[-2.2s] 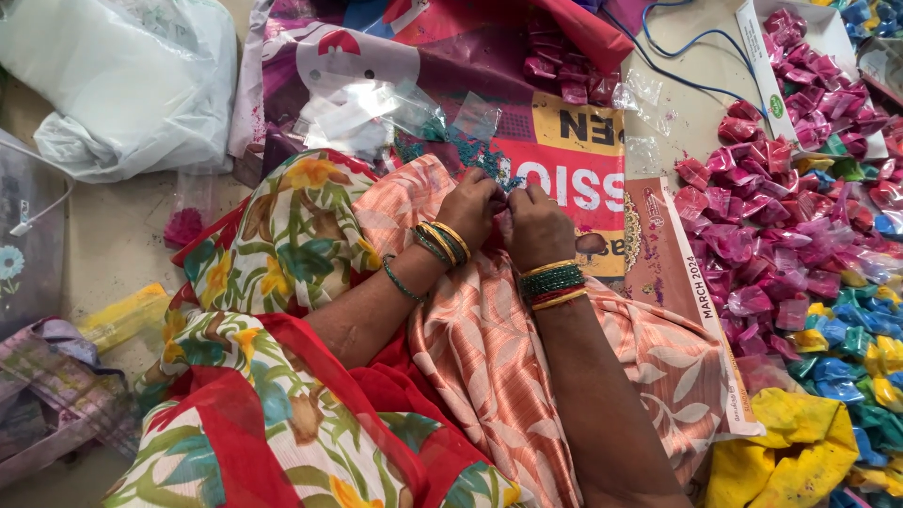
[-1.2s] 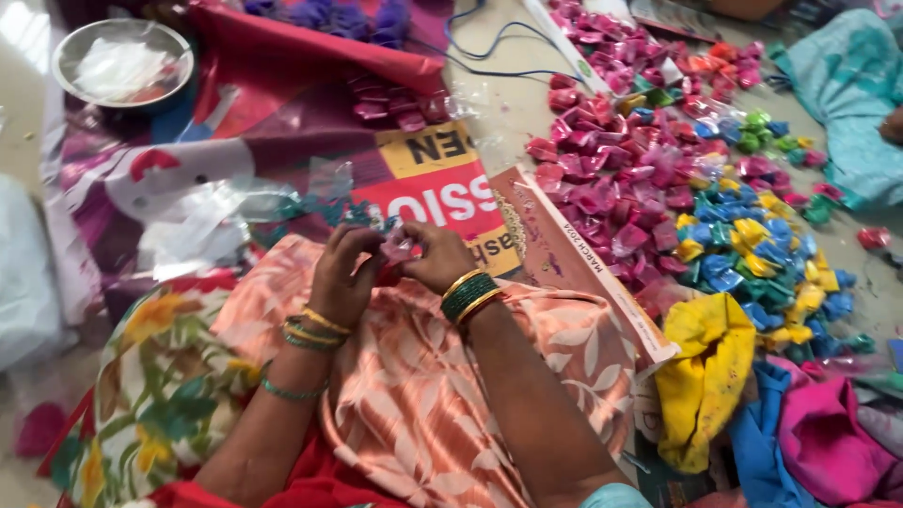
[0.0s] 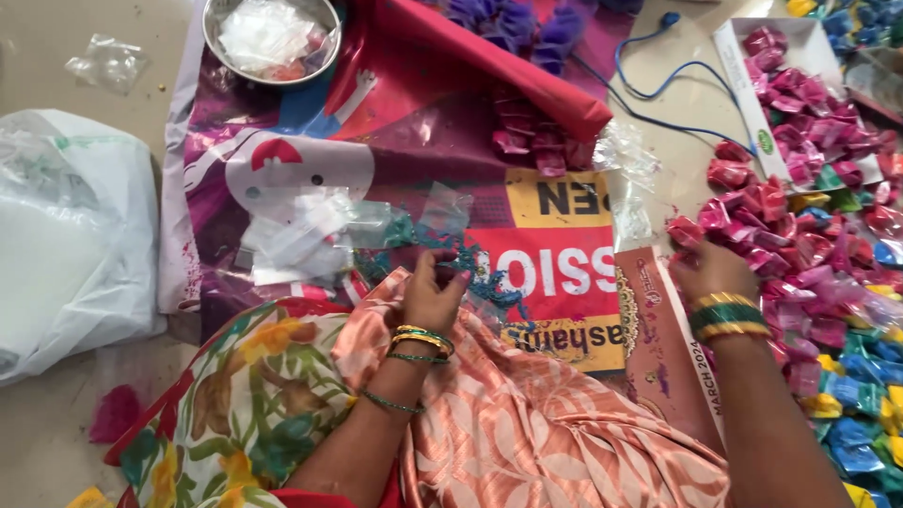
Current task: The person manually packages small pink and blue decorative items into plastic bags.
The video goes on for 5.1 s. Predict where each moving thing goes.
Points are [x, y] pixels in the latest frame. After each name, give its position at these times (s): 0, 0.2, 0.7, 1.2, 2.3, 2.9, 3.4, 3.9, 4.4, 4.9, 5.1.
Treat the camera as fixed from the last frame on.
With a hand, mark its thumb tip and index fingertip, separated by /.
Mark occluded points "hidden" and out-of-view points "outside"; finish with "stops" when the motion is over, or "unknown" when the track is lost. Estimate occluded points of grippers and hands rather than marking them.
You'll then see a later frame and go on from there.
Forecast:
reddish-pink powder packet: [684, 233] [662, 227] stops
magenta powder packet: hidden [553, 165] [486, 161] [503, 313] [480, 303] [464, 280] [468, 307] [482, 297] stops
small metal stapler: hidden hidden hidden hidden [516, 357] [508, 324] [501, 296] [527, 285] [533, 286] [533, 278] [531, 278]
left hand: [468, 274]/[454, 257] [477, 273]/[465, 259] [451, 255]/[464, 263] [501, 300]/[515, 285] [472, 288]/[477, 286] [435, 259]/[458, 262] [442, 259]/[477, 268] [479, 277]/[483, 279] [472, 273]/[481, 278] [472, 278]/[483, 278] [480, 285]/[487, 283]
right hand: [670, 265]/[686, 247] [552, 198]/[564, 180] [510, 168]/[509, 163] [535, 309]/[535, 286] [502, 287]/[501, 292] [459, 370]/[453, 358] [483, 297]/[473, 271] [500, 292]/[500, 285] [500, 287]/[500, 281] stops

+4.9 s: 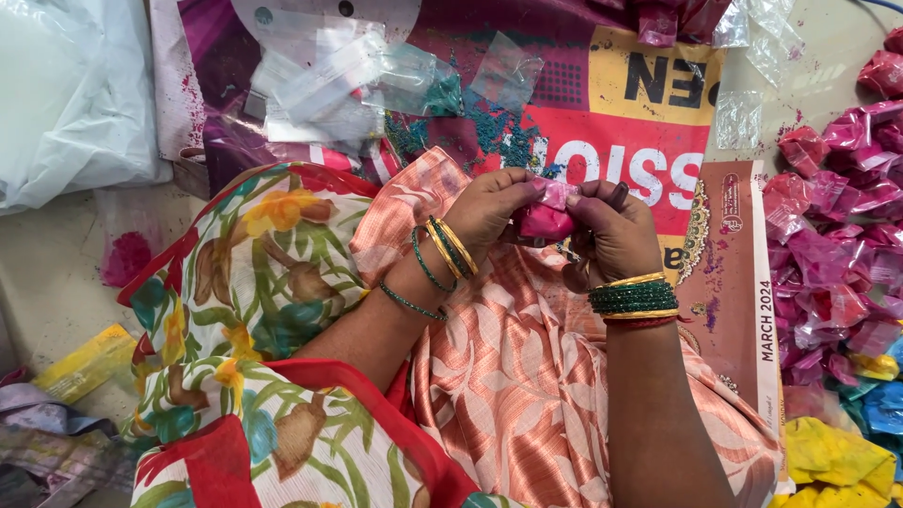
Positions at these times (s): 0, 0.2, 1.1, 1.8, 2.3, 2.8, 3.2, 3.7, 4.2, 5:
small metal stapler: [615, 199] [613, 198] [611, 199] [593, 201] [579, 195] [584, 194] [595, 193] [611, 190] [598, 195] hidden
left hand: [537, 184]/[549, 185] [546, 195]/[555, 194] [546, 200]/[555, 197] [540, 207]/[530, 197] [553, 215]/[551, 189] [546, 214]/[551, 186] [552, 219]/[559, 194] [544, 190]/[550, 186] [537, 191]/[545, 188] [522, 165]/[530, 182]
right hand: [576, 198]/[577, 192] [572, 197]/[573, 194] [569, 197]/[572, 192] [553, 205]/[558, 198] [557, 206]/[563, 201] [553, 208]/[555, 203] [563, 209]/[562, 204] [571, 194]/[573, 183] [552, 206]/[555, 189] [555, 209]/[549, 185]

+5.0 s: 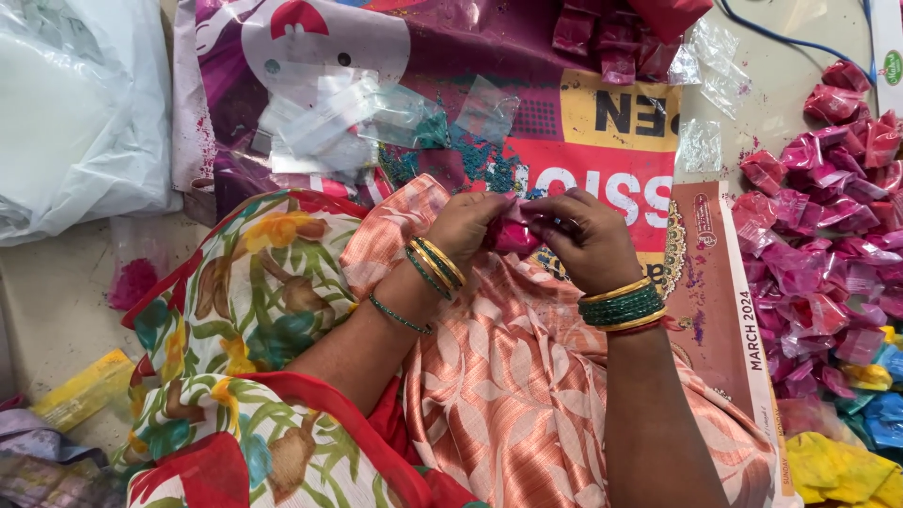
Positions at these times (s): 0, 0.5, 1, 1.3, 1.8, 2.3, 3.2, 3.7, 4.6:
magenta powder packet: [514, 230] [519, 223] [539, 230] [568, 274] [551, 236] [545, 236] [530, 201] [537, 206] [546, 210]
left hand: [506, 194]/[515, 209] [521, 210]/[527, 214] [543, 208]/[549, 215] [569, 257]/[601, 242] [546, 190]/[556, 193] [558, 199]/[570, 203] [536, 180]/[542, 184] [536, 177]/[542, 181] [537, 207]/[555, 187]
right hand: [536, 229]/[528, 207] [529, 230]/[539, 214] [563, 229]/[558, 222] [640, 250]/[616, 248] [582, 246]/[598, 221] [580, 223]/[582, 207] [599, 178]/[591, 174] [575, 183]/[572, 176] [569, 217]/[566, 204]

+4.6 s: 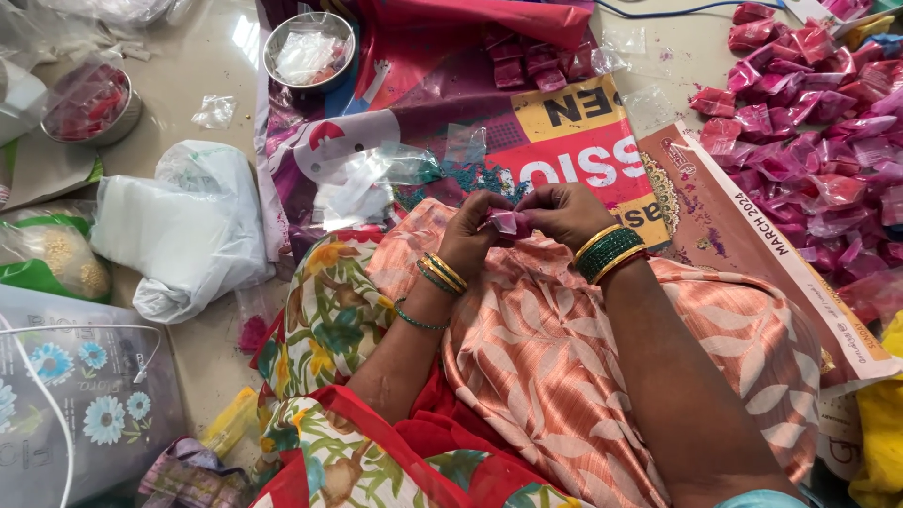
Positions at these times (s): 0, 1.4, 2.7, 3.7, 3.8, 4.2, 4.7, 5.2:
magenta powder packet: [508, 223] [522, 210] [512, 222] [513, 204] [540, 222] [542, 236] [551, 240] [725, 148]
left hand: [507, 226]/[509, 206] [490, 195]/[506, 203] [511, 215]/[518, 218] [501, 202]/[507, 199] [523, 226]/[529, 223] [529, 225]/[540, 220] [546, 253]/[556, 230] [518, 241]/[513, 234]
right hand: [520, 218]/[519, 213] [527, 210]/[529, 204] [521, 226]/[530, 218] [531, 236]/[556, 202] [525, 238]/[541, 173] [540, 234]/[548, 217] [562, 239]/[564, 225] [749, 149]/[744, 150]

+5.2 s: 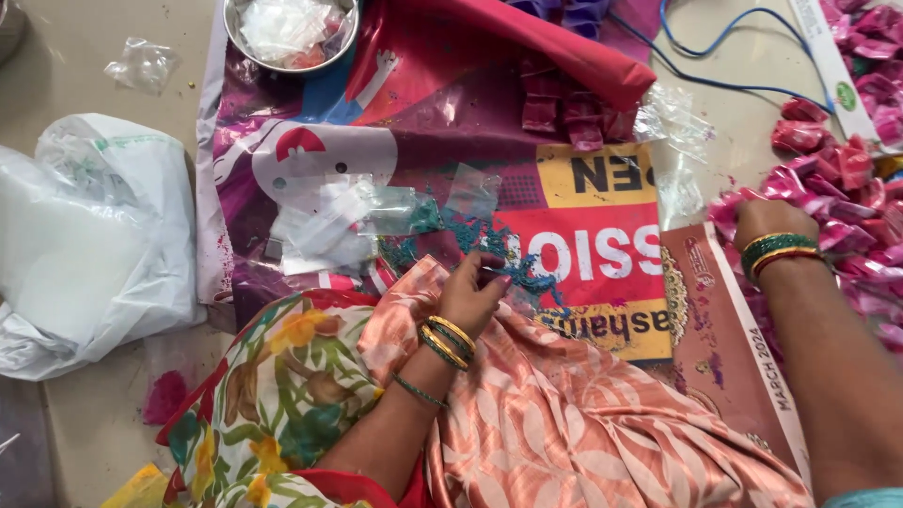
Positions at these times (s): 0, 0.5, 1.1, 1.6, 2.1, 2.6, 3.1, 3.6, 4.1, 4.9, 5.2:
magenta powder packet: hidden [590, 126] [529, 283] [518, 271] [517, 284] [515, 283] [508, 276] [512, 286] [520, 288] [512, 284] [509, 287]
left hand: [508, 279]/[501, 266] [530, 300]/[530, 289] [522, 284]/[531, 257] [526, 282]/[515, 248] [496, 244]/[531, 269] [503, 262]/[512, 264] [492, 255]/[498, 258] [502, 261]/[506, 262] [508, 274]/[511, 275] [502, 269]/[507, 264] [502, 267]/[503, 266]
right hand: [749, 219]/[742, 217] [597, 147]/[590, 142] [560, 281]/[552, 259] [540, 272]/[538, 264] [533, 281]/[530, 270] [544, 297]/[538, 305] [538, 267]/[534, 263] [509, 277]/[517, 266] [522, 293]/[524, 272] [525, 274]/[527, 280] [523, 277]/[529, 279]

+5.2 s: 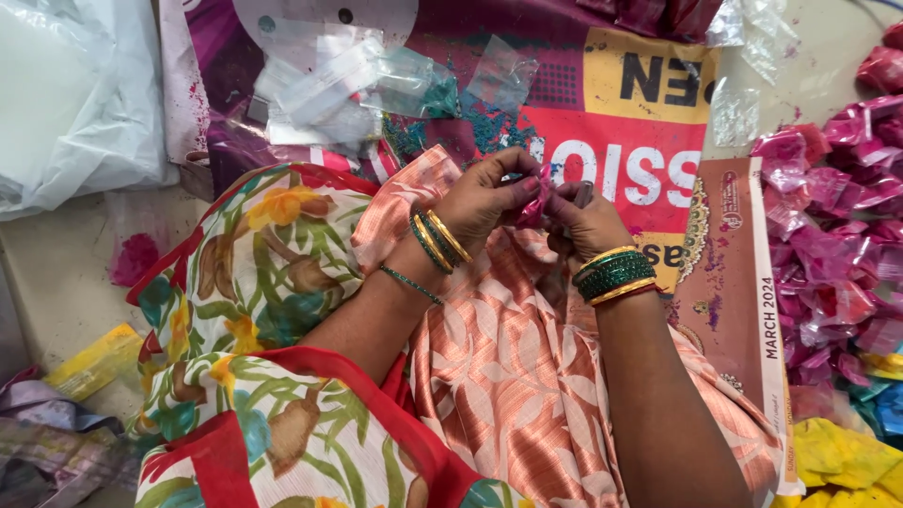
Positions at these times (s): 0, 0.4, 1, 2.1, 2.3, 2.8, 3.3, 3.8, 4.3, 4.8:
magenta powder packet: [533, 202] [528, 185] [529, 184] [527, 199] [516, 214] [544, 209] [542, 209] [540, 213] [550, 212] [550, 210]
small metal stapler: [583, 195] [588, 173] [552, 183] [547, 186] [562, 185] [606, 180] [591, 188] [592, 192] [607, 190] [612, 194]
left hand: [536, 179]/[536, 177] [523, 167]/[522, 158] [527, 168]/[530, 160] [528, 173]/[530, 167] [527, 181]/[529, 177] [541, 185]/[552, 182] [544, 186]/[551, 187] [544, 189]/[550, 188] [547, 187]/[558, 188] [547, 181]/[556, 182]
right hand: [550, 192]/[554, 195] [582, 186]/[572, 173] [552, 189]/[543, 196] [551, 190]/[543, 195] [511, 206]/[506, 211] [574, 193]/[575, 180] [568, 196]/[572, 192] [569, 196]/[576, 192] [578, 200]/[574, 170] [571, 201]/[572, 181]

